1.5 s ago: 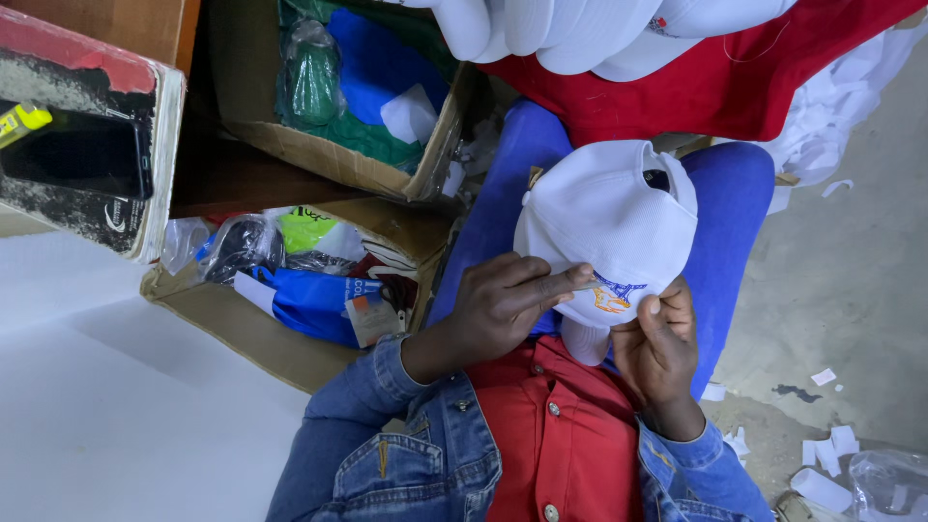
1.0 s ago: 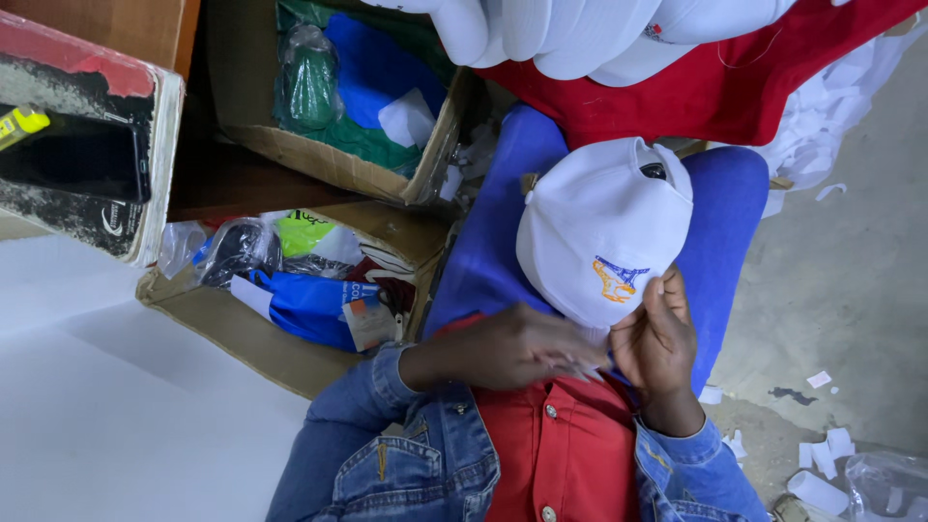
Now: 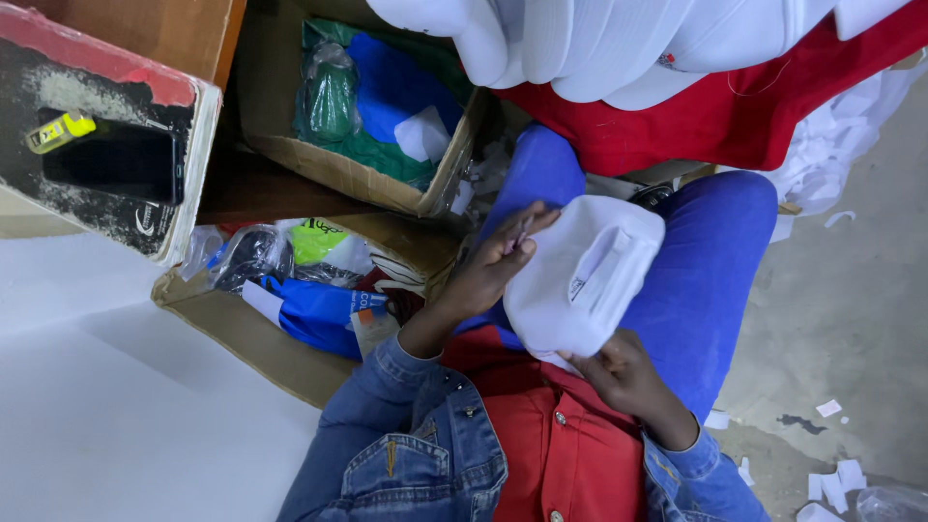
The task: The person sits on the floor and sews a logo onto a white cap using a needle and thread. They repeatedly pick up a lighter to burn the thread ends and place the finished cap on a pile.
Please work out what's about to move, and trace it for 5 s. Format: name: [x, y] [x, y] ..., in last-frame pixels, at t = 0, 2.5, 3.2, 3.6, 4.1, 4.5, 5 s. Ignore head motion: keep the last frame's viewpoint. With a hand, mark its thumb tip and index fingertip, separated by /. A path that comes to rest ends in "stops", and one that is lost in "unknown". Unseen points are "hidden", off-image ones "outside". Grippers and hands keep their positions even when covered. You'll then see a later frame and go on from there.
white cap with embroidered logo: [583, 278] hidden [380, 333] stops
white cap with embroidered logo: hidden hidden [588, 220] [600, 251] [604, 249] [599, 247] [599, 241]
pink thread snips: [519, 239] hidden hidden [552, 283] [542, 272] [563, 263] [578, 279]
right hand: [568, 357]/[564, 351] [594, 266]/[586, 258] [683, 344]/[631, 257] [593, 294]/[662, 250] [604, 269]/[606, 252] [624, 262]/[617, 263] [643, 260]/[627, 265]

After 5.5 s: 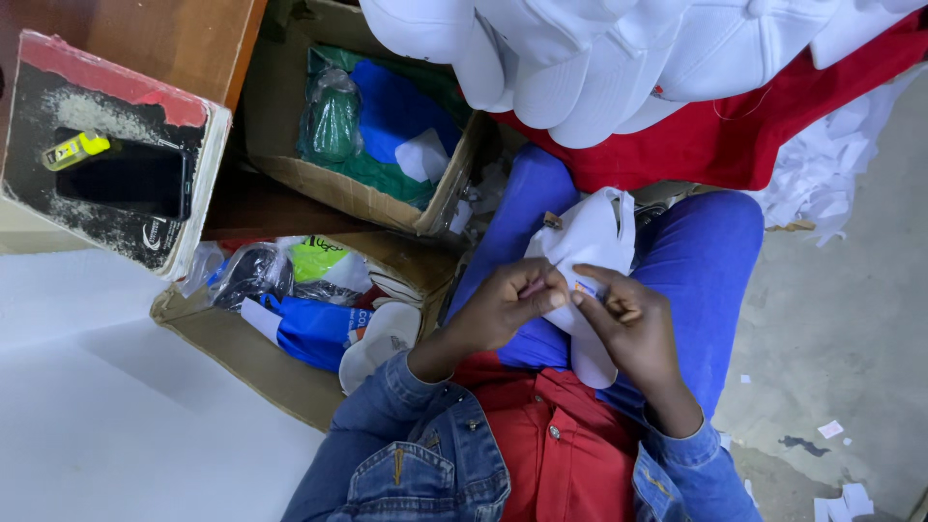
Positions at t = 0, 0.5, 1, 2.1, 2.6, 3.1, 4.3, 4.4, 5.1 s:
pink thread snips: [542, 287] [544, 282] [537, 271] [544, 286] [558, 299] [536, 258] [562, 299] stops
left hand: [566, 292]/[567, 293] [556, 283]/[555, 282] [550, 297]/[562, 253] [544, 293]/[556, 272] [557, 308]/[569, 286] [563, 285]/[550, 247] [556, 306]/[574, 282] [556, 306]/[575, 283] [547, 304]/[567, 281]
right hand: [573, 298]/[576, 275] [567, 295]/[566, 281] [579, 287]/[577, 280] [585, 289]/[584, 292] [606, 293]/[604, 295] [619, 290]/[616, 291] [616, 278]/[601, 279] [616, 280]/[601, 281] [602, 288]/[599, 288]

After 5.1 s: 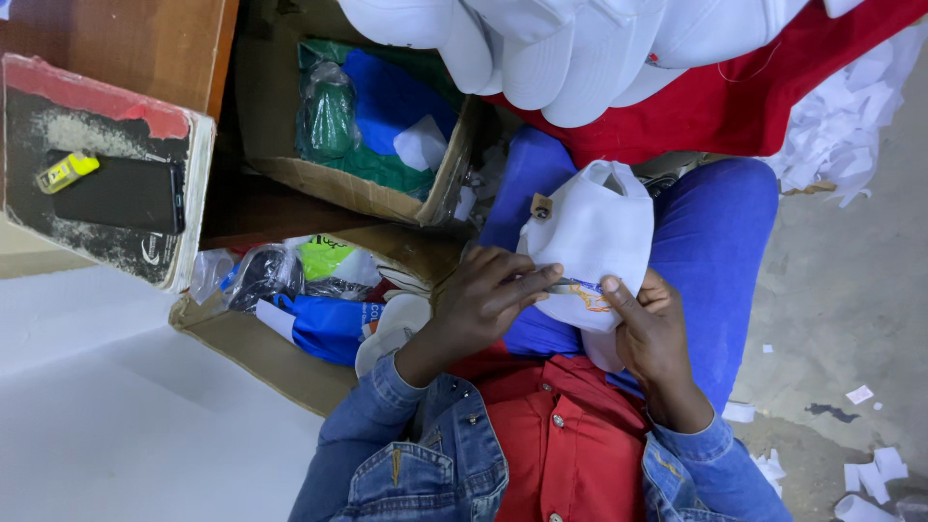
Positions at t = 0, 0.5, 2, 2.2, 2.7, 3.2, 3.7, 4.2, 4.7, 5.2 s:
pink thread snips: [555, 286] [565, 290] [558, 294] [563, 295] [561, 295] [550, 292] [561, 314] [548, 264] [568, 290] [566, 291]
left hand: [545, 296]/[564, 271] [551, 298]/[570, 280] [547, 302]/[571, 278] [550, 302]/[575, 278] [550, 298]/[575, 277] [560, 310]/[576, 274] [570, 314]/[565, 315] [559, 277]/[554, 226] [561, 304]/[577, 278] [561, 300]/[579, 275]
right hand: [603, 275]/[600, 275] [597, 279]/[599, 276] [595, 278]/[595, 281] [595, 279]/[596, 283] [593, 281]/[595, 287] [602, 275]/[593, 281] [611, 268]/[600, 273] [611, 269]/[600, 267] [614, 257]/[609, 258] [614, 259]/[606, 259]

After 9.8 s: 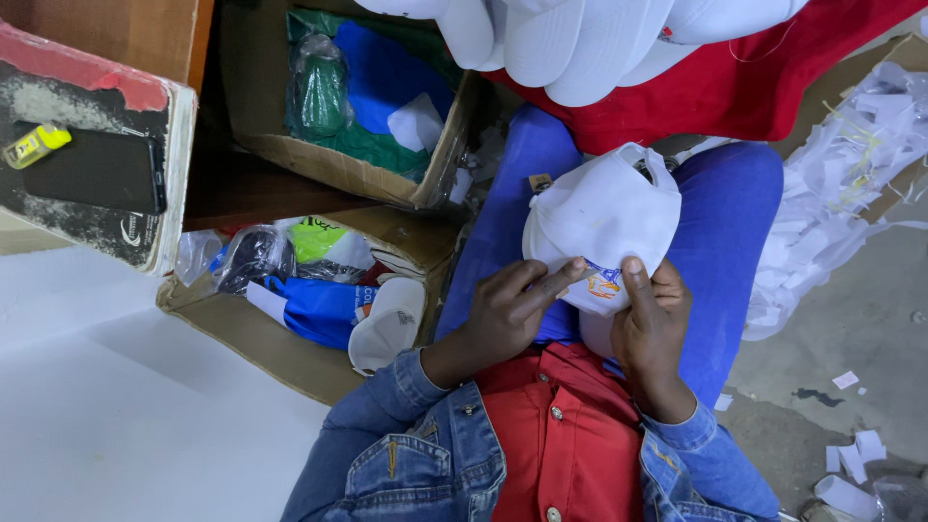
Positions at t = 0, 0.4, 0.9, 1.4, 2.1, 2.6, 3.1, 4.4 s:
white cap with embroidered logo: [602, 228] [598, 228] [587, 226] [598, 228] [592, 229] [597, 230] [593, 227] [683, 265]
pink thread snips: [574, 276] [578, 285] [573, 282] [580, 288] [576, 279] [576, 278] [581, 287] [404, 202]
left hand: [562, 289]/[583, 262] [564, 296]/[587, 267] [568, 292]/[588, 266] [563, 295]/[589, 266] [561, 288]/[590, 271] [561, 285]/[593, 269] [568, 300]/[595, 278] [406, 194]/[398, 168]
right hand: [628, 258]/[618, 254] [628, 259]/[618, 257] [622, 258]/[604, 261] [640, 256]/[613, 262] [630, 254]/[606, 261] [632, 254]/[611, 261] [635, 254]/[612, 269] [695, 285]/[690, 274]

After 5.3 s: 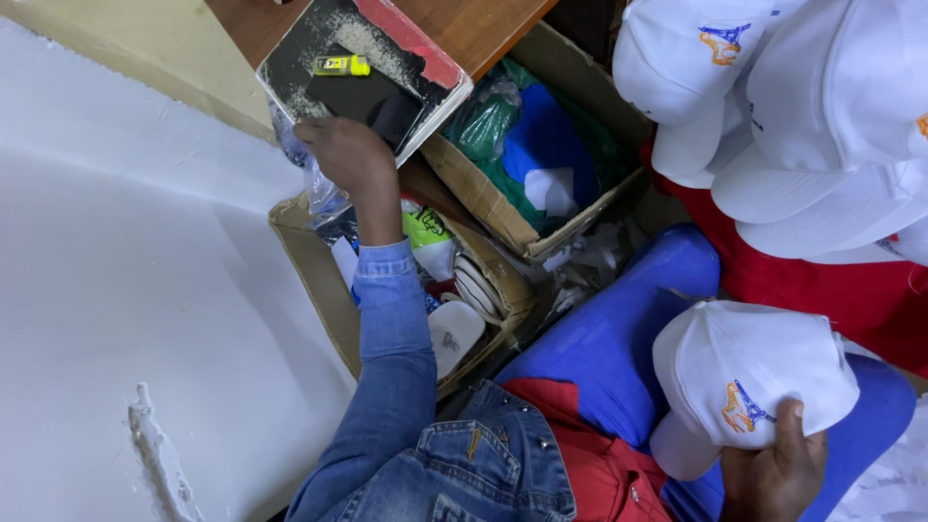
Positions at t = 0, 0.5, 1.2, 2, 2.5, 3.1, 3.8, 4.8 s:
white cap with embroidered logo: [754, 377] [755, 383] [764, 376] [799, 381] [812, 380] [810, 385] [813, 382] [818, 380]
yellow lighter: [341, 65] [326, 61] [706, 514] [700, 351] [720, 394] [728, 398] [742, 402] [738, 398]
left hand: [330, 136]/[317, 127] [366, 66]/[354, 55] [696, 504]/[759, 521] [711, 366]/[713, 343] [740, 378]/[715, 421] [743, 378]/[716, 413] [753, 382]/[724, 417] [747, 383]/[715, 411]
right hand: [760, 406]/[784, 394] [803, 414]/[788, 381] [829, 432]/[798, 386] [851, 437]/[813, 387] [859, 457]/[836, 402] [837, 457]/[825, 405] [839, 460]/[825, 405] [863, 447]/[841, 382]

